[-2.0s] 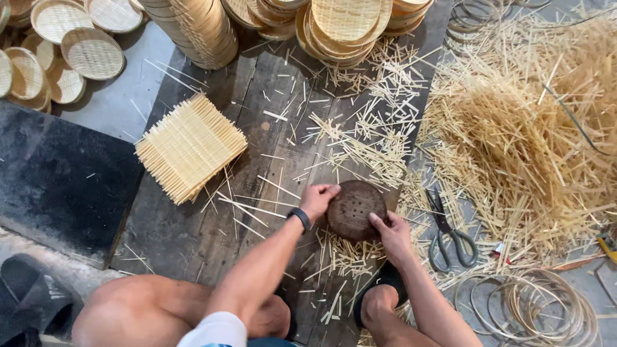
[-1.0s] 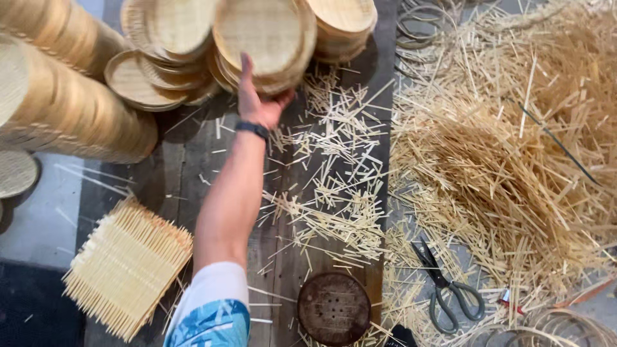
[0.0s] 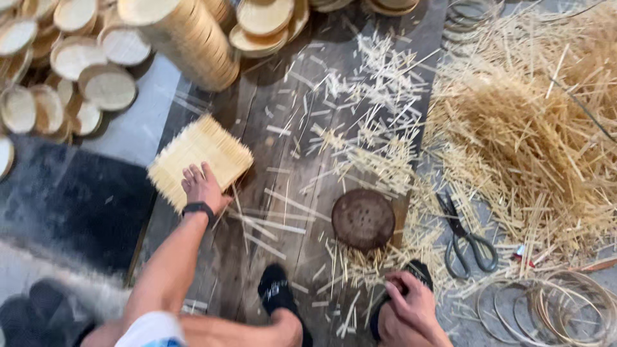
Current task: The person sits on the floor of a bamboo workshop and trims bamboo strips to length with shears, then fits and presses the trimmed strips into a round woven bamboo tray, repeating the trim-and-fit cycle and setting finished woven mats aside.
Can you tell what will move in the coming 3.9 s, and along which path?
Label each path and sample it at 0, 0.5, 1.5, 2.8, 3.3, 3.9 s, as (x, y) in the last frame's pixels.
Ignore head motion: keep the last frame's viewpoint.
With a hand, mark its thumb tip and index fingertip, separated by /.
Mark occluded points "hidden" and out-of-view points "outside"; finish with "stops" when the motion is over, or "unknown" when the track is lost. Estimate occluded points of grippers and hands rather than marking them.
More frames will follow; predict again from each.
woven bamboo mat: (201, 162) (193, 159) (363, 213) (364, 228) stops
woven bamboo mat: hidden (213, 162) (250, 182) stops
thin bamboo hoop: hidden hidden hidden hidden (581, 306) (413, 328)
left hand: (232, 192)/(209, 162) (195, 175)/(196, 176) (332, 242)/(341, 234) (401, 286)/(407, 281) (437, 344)/(456, 331) (385, 260)/(404, 282)
right hand: (391, 283)/(391, 276) (392, 271)/(393, 266) (426, 237)/(408, 233) (561, 317)/(578, 323) outside (403, 293)/(411, 278)

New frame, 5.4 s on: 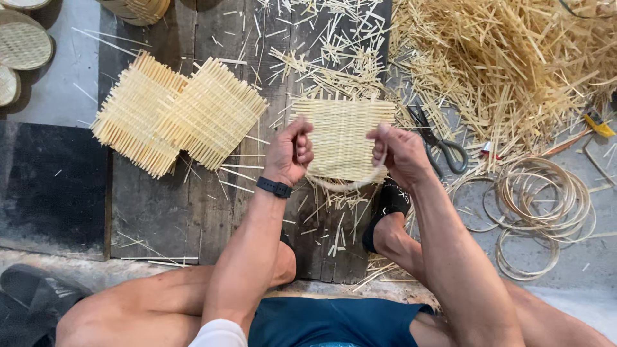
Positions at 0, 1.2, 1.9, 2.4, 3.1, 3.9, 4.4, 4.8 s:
gray-handled shears: (434, 143) (434, 143) (434, 143) (434, 143) (434, 143) (434, 143) (427, 145) (421, 167)
thin bamboo hoop: (342, 157) (337, 144) (339, 147) (345, 145) (339, 148) (338, 144) (334, 140) (335, 137)
left hand: (300, 117)/(306, 129) (310, 137)/(306, 134) (311, 142)/(305, 138) (339, 113)/(341, 112) (337, 111)/(336, 116) (346, 127)/(342, 115) (341, 169)/(333, 149) (348, 146)/(344, 118)
right hand: (382, 130)/(376, 139) (365, 138)/(371, 132) (363, 139)/(369, 131) (321, 181)/(325, 144) (343, 111)/(344, 117) (413, 132)/(425, 133) (430, 162)/(447, 146) (414, 183)/(425, 177)

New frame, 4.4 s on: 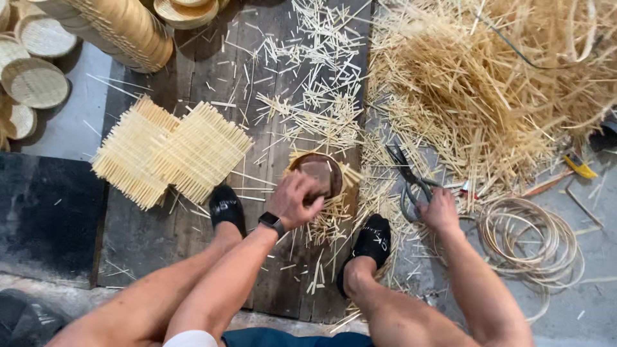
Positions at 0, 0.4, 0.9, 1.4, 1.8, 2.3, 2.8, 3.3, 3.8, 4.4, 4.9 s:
round dark wooden mold: (317, 176) (317, 173) (324, 182) (327, 187) (326, 191) (328, 190) (326, 190) (325, 191) stops
gray-handled shears: (413, 181) (408, 199) (365, 191) (363, 184) (362, 182) (366, 183) (372, 187) (372, 188) (367, 187) (367, 187) (372, 183)
woven bamboo mat: (313, 173) (316, 173) (323, 177) (325, 185) (324, 188) (325, 190) (324, 188) (324, 189) (324, 194) (323, 192) hidden
thin bamboo hoop: (315, 176) (316, 173) (322, 181) (325, 187) (325, 190) (326, 190) (324, 190) (324, 190) stops
left hand: (322, 204)/(314, 185) (329, 182)/(323, 155) (331, 200)/(320, 164) (329, 207)/(328, 170) (319, 207)/(335, 177) (333, 210)/(325, 174) (323, 210)/(325, 173) (330, 208)/(321, 174) (318, 210)/(333, 184) (326, 213)/(320, 172) (316, 218)/(335, 181)
right hand: (413, 198)/(430, 183) (398, 219)/(411, 213) (369, 207)/(388, 195) (371, 192)/(390, 185) (374, 195)/(390, 180) (378, 194)/(393, 184) (378, 192)/(393, 186) (370, 197)/(392, 188) (368, 197)/(386, 182) (375, 195)/(388, 185) (379, 194)/(391, 193)

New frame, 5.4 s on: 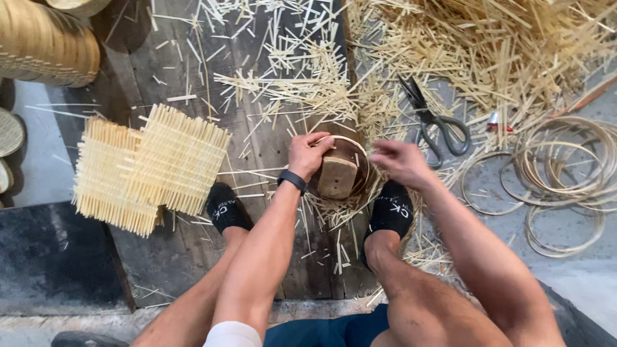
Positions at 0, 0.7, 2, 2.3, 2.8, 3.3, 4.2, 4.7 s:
round dark wooden mold: (338, 172) (338, 172) (354, 161) (351, 154) (379, 145) (358, 150) (318, 142) (318, 142)
woven bamboo mat: hidden hidden (336, 143) (343, 127) (281, 125) hidden hidden hidden
woven bamboo mat: (180, 159) (180, 159) (180, 159) (180, 159) (180, 159) (180, 159) (172, 136) (177, 134)
thin bamboo hoop: (336, 168) (339, 167) (336, 143) (343, 127) (281, 125) hidden hidden hidden
left hand: (335, 135)/(330, 130) (313, 149)/(306, 146) (334, 156)/(327, 143) (329, 131)/(330, 120) (247, 101)/(250, 107) (320, 124)/(326, 142) (209, 156)/(169, 128) (173, 159)/(165, 180)
right hand: (369, 153)/(373, 140) (356, 162)/(356, 163) (347, 156)/(352, 151) (347, 150)/(343, 143) (400, 147)/(380, 131) (380, 151)/(363, 137) (357, 153)/(354, 155) (357, 154)/(353, 156)

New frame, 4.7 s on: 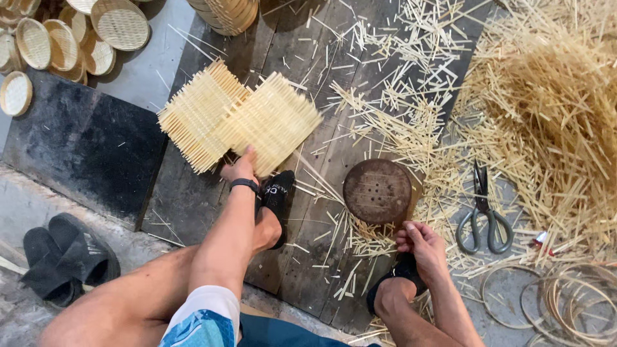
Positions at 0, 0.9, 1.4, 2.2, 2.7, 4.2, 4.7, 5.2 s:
woven bamboo mat: (269, 123) (378, 201) (375, 203) (367, 209) (380, 210) stops
thin bamboo hoop: hidden hidden hidden hidden (497, 254) (390, 220) (378, 200) (374, 202)
left hand: (254, 141)/(233, 152) (345, 188)/(344, 182) (356, 233)/(373, 198) (344, 243)/(365, 205) (431, 211)/(436, 202) (359, 159)/(359, 175) (352, 181)/(351, 174) (350, 185)/(348, 175)
right hand: (407, 220)/(401, 219) (403, 210)/(406, 202) (399, 217)/(407, 214) outside (585, 280)/(581, 278) (447, 201)/(441, 211) (410, 201)/(419, 195) (407, 201)/(415, 196)

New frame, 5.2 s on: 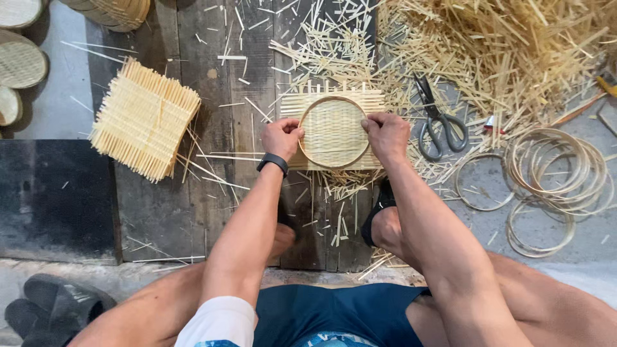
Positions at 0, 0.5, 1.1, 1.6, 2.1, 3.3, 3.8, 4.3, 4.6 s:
round dark wooden mold: hidden hidden hidden hidden hidden (347, 125) (343, 133) (354, 139) (354, 141)
gray-handled shears: (435, 118) (435, 118) (435, 118) (435, 118) (435, 118) (428, 134) (379, 155) (393, 140) (403, 140)
woven bamboo mat: (334, 129) (334, 129) (338, 120) (338, 118) (333, 124) (346, 116) (343, 123) (353, 128) (354, 130)
thin bamboo hoop: (334, 131) (336, 131) (337, 132) (340, 131) (336, 134) (345, 124) (342, 132) (352, 138) (352, 140)
left hand: (306, 125)/(301, 116) (307, 124)/(301, 119) (322, 104)/(326, 98) (333, 96)/(333, 93) (326, 96)/(326, 110) (360, 147)/(347, 102) (356, 154)/(340, 114) (355, 157)/(348, 112) (346, 164)/(357, 120)
right hand: (362, 117)/(368, 111) (362, 116)/(368, 110) (332, 158)/(339, 109) (323, 163)/(325, 125) (337, 91)/(332, 95) (419, 159)/(420, 147) (370, 165)/(377, 177) (396, 155)/(421, 139) (406, 145)/(420, 134)

